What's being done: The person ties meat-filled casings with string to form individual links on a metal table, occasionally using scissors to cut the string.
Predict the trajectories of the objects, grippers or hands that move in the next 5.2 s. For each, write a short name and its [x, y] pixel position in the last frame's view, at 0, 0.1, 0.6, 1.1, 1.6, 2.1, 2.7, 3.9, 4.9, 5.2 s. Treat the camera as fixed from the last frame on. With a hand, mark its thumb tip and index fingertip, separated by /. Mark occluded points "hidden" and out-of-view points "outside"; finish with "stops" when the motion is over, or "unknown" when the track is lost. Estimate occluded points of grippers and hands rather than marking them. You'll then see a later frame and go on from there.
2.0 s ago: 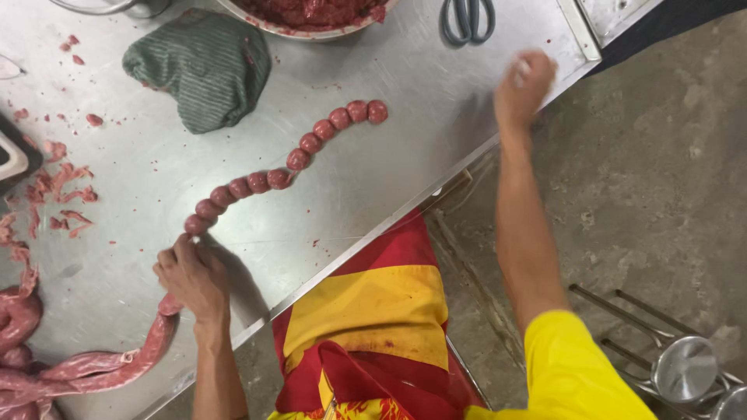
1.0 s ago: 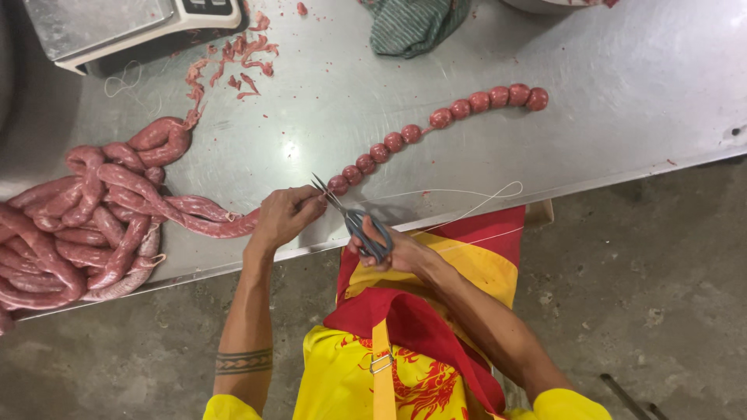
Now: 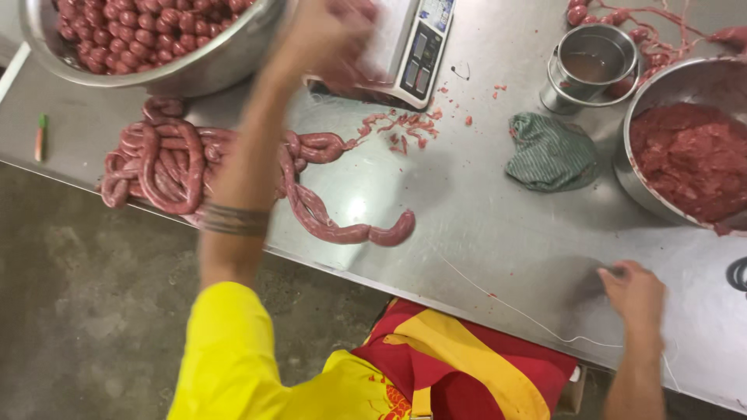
long meat-filled sausage casing: [338, 233] [338, 233] [358, 248] [408, 215] [510, 217] [514, 217] [507, 214] [483, 220] [476, 223] [468, 218]
thin white string: [514, 309] [514, 309] [514, 309] [514, 309] [514, 309] [557, 351] [557, 374] [566, 378] hidden hidden
left hand: [373, 58]/[378, 49] [296, 11]/[298, 1] [346, 255]/[348, 235] [553, 262]/[542, 263] [575, 295]/[592, 295] [590, 332]/[585, 322] [542, 293]/[532, 293] [532, 306]/[528, 303] [403, 260]/[406, 234] [548, 293]/[579, 260]
right hand: [598, 268]/[613, 263] [547, 252]/[559, 243] [425, 278]/[429, 265] [630, 336]/[636, 318] outside/[566, 415] [565, 376]/[555, 365] [583, 410]/[578, 406] outside/[584, 419] [577, 283]/[599, 272] [592, 291]/[595, 289]

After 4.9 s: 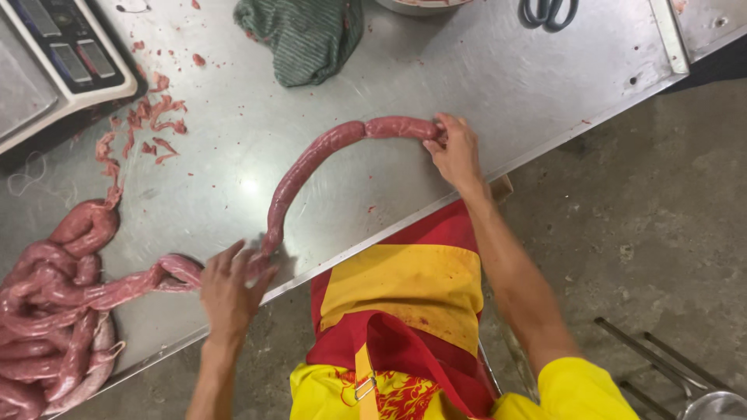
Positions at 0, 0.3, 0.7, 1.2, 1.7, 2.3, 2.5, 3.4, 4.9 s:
long meat-filled sausage casing: [284, 196] [278, 193] [277, 190] [275, 202] [301, 206] [364, 215] [361, 217] [311, 193] [324, 183]
thin white string: hidden hidden hidden hidden hidden [523, 187] [537, 191] [487, 158] [514, 201]
left hand: [274, 268]/[252, 248] [408, 176]/[402, 130] [434, 139]/[427, 133] [406, 165]/[402, 160] [388, 183]/[377, 180] [343, 223]/[333, 226] [327, 232]/[314, 237] [322, 220]/[292, 196] [439, 120]/[443, 91]
right hand: [425, 142]/[432, 116] [439, 138]/[441, 133] [439, 143]/[438, 139] [449, 177]/[446, 171] [502, 160]/[501, 151] [554, 158]/[552, 151] [574, 151]/[575, 144] [356, 177]/[348, 149] [608, 281]/[602, 270]

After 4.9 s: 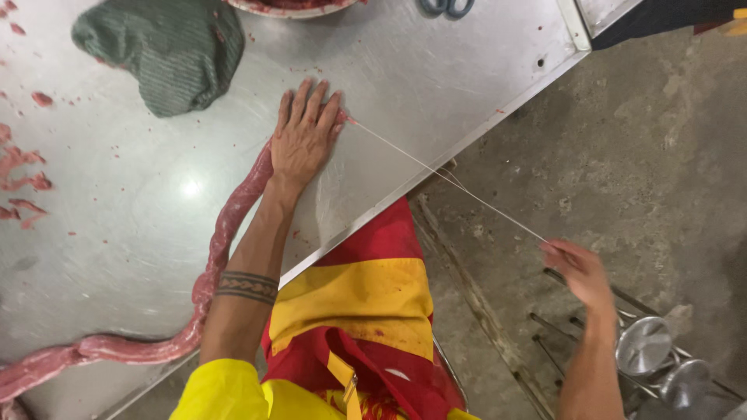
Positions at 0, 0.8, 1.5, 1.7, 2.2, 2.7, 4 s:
long meat-filled sausage casing: [230, 219] [232, 237] [139, 365] [220, 274] [221, 238] [209, 296] [220, 292]
thin white string: [449, 181] [375, 178] [390, 146] [369, 142] [418, 221] [367, 152] [298, 213]
left hand: [342, 121]/[337, 91] [328, 128]/[323, 106] [306, 159]/[322, 129] [308, 150]/[290, 107] [298, 152]/[310, 138] [286, 179]/[263, 138] [275, 180]/[261, 166]
right hand: [549, 246]/[542, 235] [423, 242]/[418, 209] [567, 185]/[581, 159] [387, 124]/[388, 102] [519, 305]/[512, 300] [406, 123]/[414, 93] [347, 270]/[334, 228]

